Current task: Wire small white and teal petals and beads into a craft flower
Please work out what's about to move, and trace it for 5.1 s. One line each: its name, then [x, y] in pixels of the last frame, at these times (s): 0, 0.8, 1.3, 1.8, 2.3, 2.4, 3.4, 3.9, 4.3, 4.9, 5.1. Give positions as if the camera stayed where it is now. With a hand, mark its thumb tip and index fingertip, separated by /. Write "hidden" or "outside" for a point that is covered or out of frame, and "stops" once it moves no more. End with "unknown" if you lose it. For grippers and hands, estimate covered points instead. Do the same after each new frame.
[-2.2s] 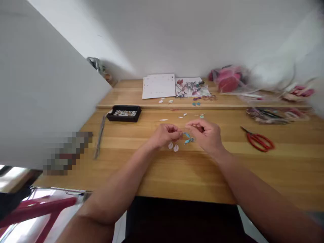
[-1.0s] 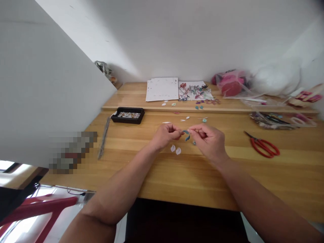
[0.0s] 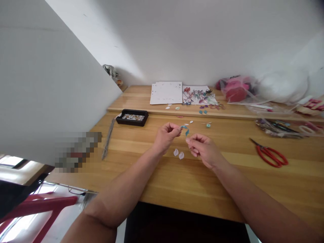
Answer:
teal petals on thin wire: [186, 130] [189, 135] [189, 137] [194, 144] [193, 146] [191, 144] [195, 145] [192, 137] [187, 130] [192, 141] [194, 144]
left hand: [183, 127]/[178, 130] [187, 131]/[182, 133] [188, 134]/[183, 136] [194, 142]/[187, 141] [192, 140]/[186, 140] [190, 138]/[185, 138] [194, 143]/[187, 142] [189, 134]/[185, 135] [183, 127]/[178, 130] [191, 138]/[185, 139] [192, 140]/[186, 141]
right hand: [185, 139]/[191, 143] [195, 137]/[191, 136] [194, 137]/[190, 138] [194, 135]/[192, 135] [192, 137]/[190, 138] [192, 138]/[190, 139] [193, 136]/[192, 137] [190, 140]/[194, 140] [185, 140]/[191, 145] [195, 133]/[194, 135] [194, 133]/[194, 135]

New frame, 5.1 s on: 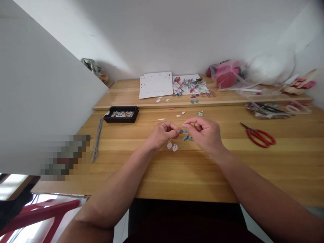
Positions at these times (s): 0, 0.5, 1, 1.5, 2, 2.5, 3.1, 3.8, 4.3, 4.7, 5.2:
teal petals on thin wire: [186, 135] [187, 133] [180, 122] [178, 121] [184, 132] [186, 135] [187, 133] [178, 121] [188, 139] [184, 127] [179, 127]
left hand: [184, 131]/[178, 133] [183, 130]/[179, 131] [175, 120]/[172, 123] [173, 119]/[170, 122] [181, 128]/[177, 129] [184, 132]/[179, 132] [182, 129]/[180, 130] [173, 119]/[171, 121] [185, 135]/[182, 136] [179, 124]/[176, 126] [176, 125]/[174, 126]
right hand: [185, 124]/[185, 126] [182, 127]/[185, 128] [178, 132]/[184, 134] [176, 131]/[182, 135] [184, 125]/[183, 126] [184, 125]/[183, 126] [182, 124]/[185, 127] [173, 135]/[178, 138] [186, 124]/[186, 127] [178, 132]/[183, 132] [179, 132]/[182, 135]

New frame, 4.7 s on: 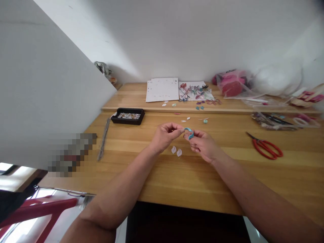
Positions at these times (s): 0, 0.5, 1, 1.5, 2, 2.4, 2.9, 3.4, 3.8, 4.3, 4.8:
teal petals on thin wire: [190, 132] [185, 132] [192, 138] [183, 131] [194, 141] [184, 128] [194, 145] [189, 131] [188, 130] [190, 135] [189, 131]
left hand: [185, 129]/[182, 131] [182, 130]/[179, 131] [189, 135]/[185, 136] [180, 128]/[178, 130] [190, 137]/[186, 137] [180, 125]/[177, 127] [190, 140]/[188, 142] [184, 128]/[181, 129] [184, 126]/[180, 129] [189, 132]/[184, 134] [187, 130]/[183, 132]
right hand: [183, 137]/[188, 138] [184, 137]/[187, 141] [187, 132]/[190, 134] [182, 138]/[186, 142] [188, 131]/[191, 133] [182, 139]/[188, 142] [191, 131]/[193, 135] [185, 138]/[190, 139] [184, 142]/[185, 138] [188, 132]/[189, 134] [188, 133]/[187, 125]

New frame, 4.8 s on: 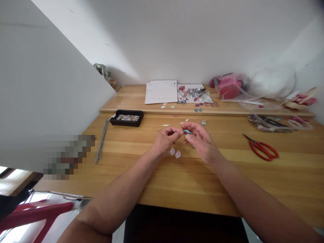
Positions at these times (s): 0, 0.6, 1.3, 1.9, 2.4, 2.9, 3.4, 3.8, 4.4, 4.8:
teal petals on thin wire: [187, 132] [187, 131] [182, 126] [182, 131] [183, 132] [187, 135] [191, 143] stops
left hand: [185, 131]/[182, 134] [182, 129]/[179, 132] [178, 124]/[173, 128] [185, 129]/[180, 132] [184, 132]/[180, 133] [185, 134]/[181, 136] [187, 134]/[184, 136] [187, 135]/[183, 138] stops
right hand: [187, 135]/[185, 127] [181, 135]/[182, 133] [181, 139]/[181, 142] [183, 138]/[187, 132] [183, 137]/[186, 131] [188, 138]/[184, 132] [188, 136]/[189, 139] stops

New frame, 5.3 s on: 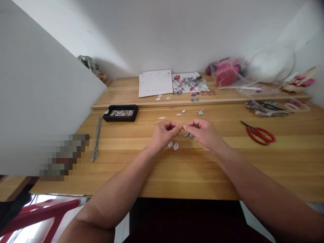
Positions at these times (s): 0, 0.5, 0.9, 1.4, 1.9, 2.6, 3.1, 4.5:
teal petals on thin wire: [187, 135] [188, 135] [188, 135] [188, 136] [187, 135] [188, 134] [182, 127] [189, 133]

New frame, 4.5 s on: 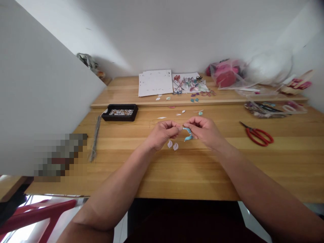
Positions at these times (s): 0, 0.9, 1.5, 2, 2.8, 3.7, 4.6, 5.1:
teal petals on thin wire: [189, 134] [188, 136] [180, 121] [186, 133] [180, 121] [188, 130] [184, 126] [185, 125]
left hand: [184, 128]/[180, 130] [183, 130]/[180, 132] [175, 118]/[172, 121] [182, 127]/[179, 130] [175, 118]/[172, 121] [184, 126]/[180, 128] [181, 121]/[177, 125] [183, 124]/[179, 127]
right hand: [183, 125]/[185, 127] [186, 124]/[187, 127] [177, 132]/[182, 135] [186, 125]/[186, 127] [177, 132]/[183, 135] [182, 126]/[187, 128] [184, 131]/[184, 116] [181, 127]/[182, 125]

